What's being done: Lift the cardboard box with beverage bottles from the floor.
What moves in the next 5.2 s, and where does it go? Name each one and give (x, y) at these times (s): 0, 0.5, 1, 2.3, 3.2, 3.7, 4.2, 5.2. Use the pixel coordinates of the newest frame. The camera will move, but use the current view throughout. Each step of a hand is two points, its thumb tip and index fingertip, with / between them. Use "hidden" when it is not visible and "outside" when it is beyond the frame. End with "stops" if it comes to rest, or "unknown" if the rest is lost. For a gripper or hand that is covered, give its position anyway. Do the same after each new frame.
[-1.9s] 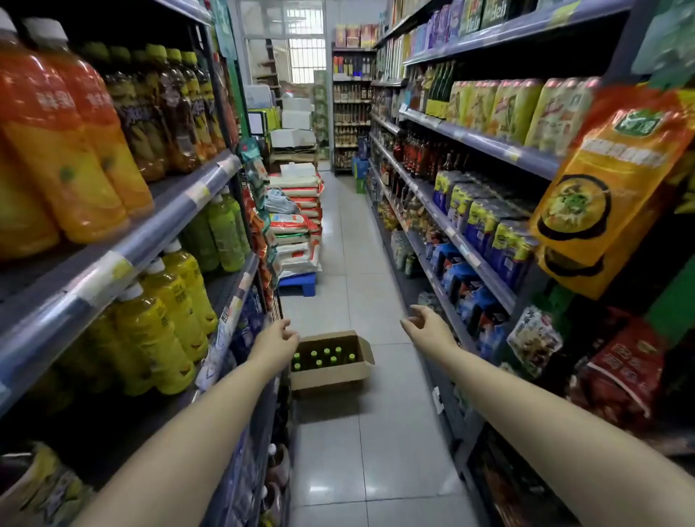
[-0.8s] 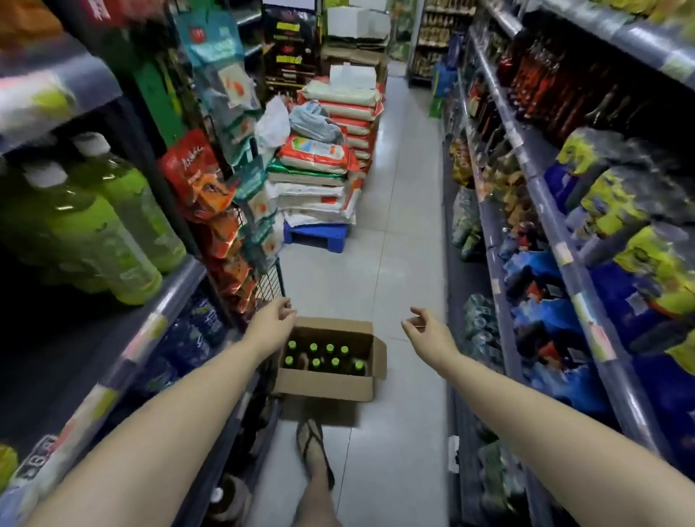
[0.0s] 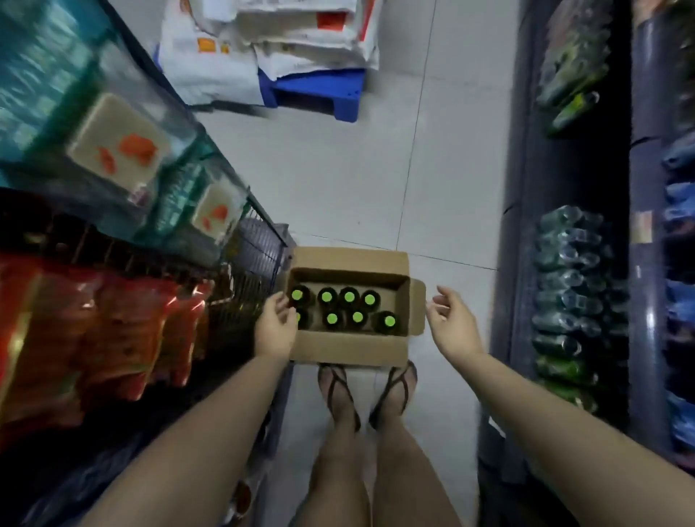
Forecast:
open cardboard box: (347, 308) (350, 308) (350, 313) (519, 334) (514, 277) outside outside outside
green tea bottle with green cap: (386, 323) (386, 323) (384, 319) (648, 386) outside (465, 482) outside outside
green tea bottle with green cap: (356, 319) (356, 319) (355, 316) (563, 347) (576, 291) outside outside outside
green tea bottle with green cap: (369, 301) (369, 301) (367, 297) (596, 282) (529, 163) outside outside hidden
green tea bottle with green cap: (349, 299) (349, 299) (347, 293) (526, 268) (446, 250) outside outside outside
green tea bottle with green cap: (327, 299) (327, 299) (328, 295) (466, 254) (365, 313) outside outside hidden
green tea bottle with green cap: (332, 321) (332, 321) (332, 315) (498, 334) (511, 377) outside outside outside
left hand: (291, 311)/(282, 294) (289, 296)/(282, 283) (291, 307)/(282, 281) (337, 291)/(357, 221) (258, 487)/(159, 416) outside unknown
right hand: (427, 301)/(438, 287) (394, 295)/(403, 282) (401, 306)/(411, 282) outside outside (339, 335)/(173, 374) unknown

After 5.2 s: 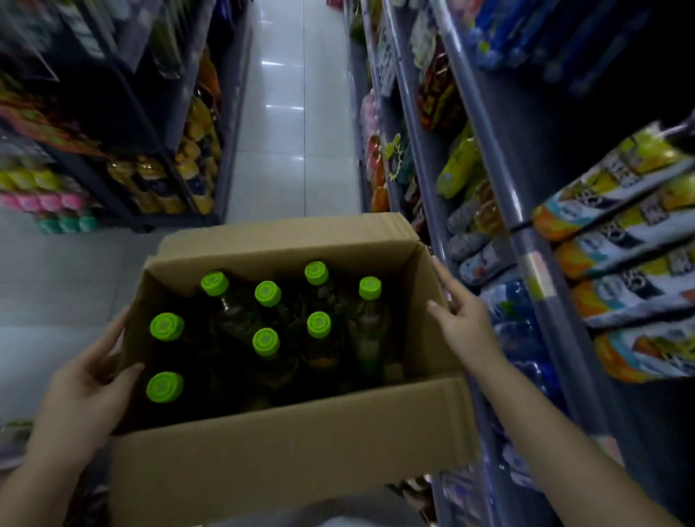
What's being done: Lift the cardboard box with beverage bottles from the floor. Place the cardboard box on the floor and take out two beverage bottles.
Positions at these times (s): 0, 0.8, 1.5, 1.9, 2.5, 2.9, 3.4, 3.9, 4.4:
open cardboard box: (291, 356) (296, 178) (300, 106) (297, 106) (304, 171) (304, 187) stops
green tea bottle with green cap: (369, 331) (349, 126) (339, 49) (329, 72) (326, 146) (325, 163) (325, 159) (326, 161) (328, 170)
green tea bottle with green cap: (320, 353) (313, 139) (313, 60) (308, 79) (311, 153) (312, 172) (310, 170) (312, 168) (315, 176)
green tea bottle with green cap: (323, 296) (320, 118) (318, 50) (314, 71) (314, 145) (315, 164) stops
green tea bottle with green cap: (277, 312) (287, 114) (291, 44) (293, 65) (299, 143) (301, 163) stops
green tea bottle with green cap: (231, 312) (257, 116) (266, 48) (274, 66) (286, 142) (288, 160) stops
green tea bottle with green cap: (274, 367) (282, 144) (289, 66) (290, 81) (298, 156) (298, 173) stops
left hand: (133, 371)/(111, 333) (191, 136)/(191, 97) (221, 61)/(218, 25) (239, 70)/(238, 49) (262, 148)/(265, 130) (267, 166)/(268, 150) (273, 157)/(269, 148) (317, 168)/(313, 160) (317, 176)/(314, 169)
right hand: (428, 302)/(431, 257) (391, 113)/(394, 76) (372, 43)/(373, 14) (356, 70)/(361, 56) (346, 149)/(349, 140) (343, 166)/(346, 156) (341, 163)/(346, 160) (329, 155)/(334, 153) (325, 164)/(328, 166)

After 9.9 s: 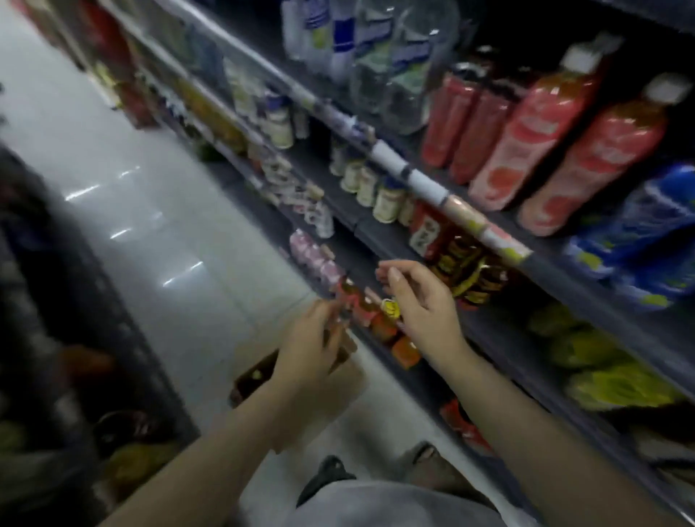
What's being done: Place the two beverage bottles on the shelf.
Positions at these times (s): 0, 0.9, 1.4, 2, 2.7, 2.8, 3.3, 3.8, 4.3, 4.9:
green tea bottle with green cap: hidden (274, 348) (294, 357) (302, 349) (306, 281) (312, 272) (419, 266) outside outside outside
green tea bottle with green cap: hidden (277, 367) (291, 378) (289, 367) (278, 301) (279, 292) (338, 273) outside outside outside
left hand: (343, 323)/(345, 309) (278, 372)/(273, 369) (299, 375)/(278, 373) (294, 363)/(281, 359) (274, 287)/(272, 278) (273, 271)/(272, 260) (344, 207)/(356, 201) outside outside outside
right hand: (389, 271)/(377, 271) (283, 330)/(282, 330) (289, 360)/(294, 348) (297, 355)/(298, 339) (310, 277)/(306, 262) (315, 263)/(313, 249) (445, 221)/(432, 207) outside outside outside

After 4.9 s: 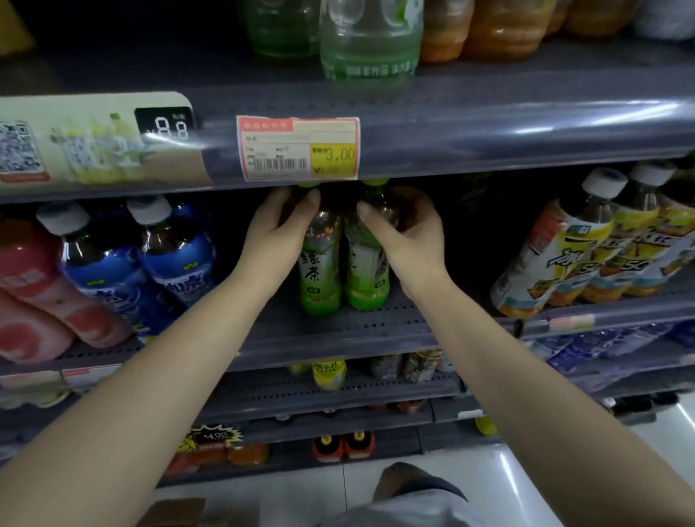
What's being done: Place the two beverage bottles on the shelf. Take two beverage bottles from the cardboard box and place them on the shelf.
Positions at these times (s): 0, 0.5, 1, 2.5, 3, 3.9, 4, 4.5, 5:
green tea bottle with green cap: (370, 248) (368, 247) (349, 239) hidden hidden hidden hidden hidden hidden
green tea bottle with green cap: (319, 252) (312, 251) (299, 242) hidden hidden hidden hidden hidden hidden
left hand: (315, 191)/(321, 176) (325, 267)/(288, 219) (308, 248)/(278, 216) outside outside outside outside outside outside
right hand: (358, 205)/(384, 189) (358, 262)/(382, 219) (335, 250)/(369, 218) outside outside outside outside outside outside

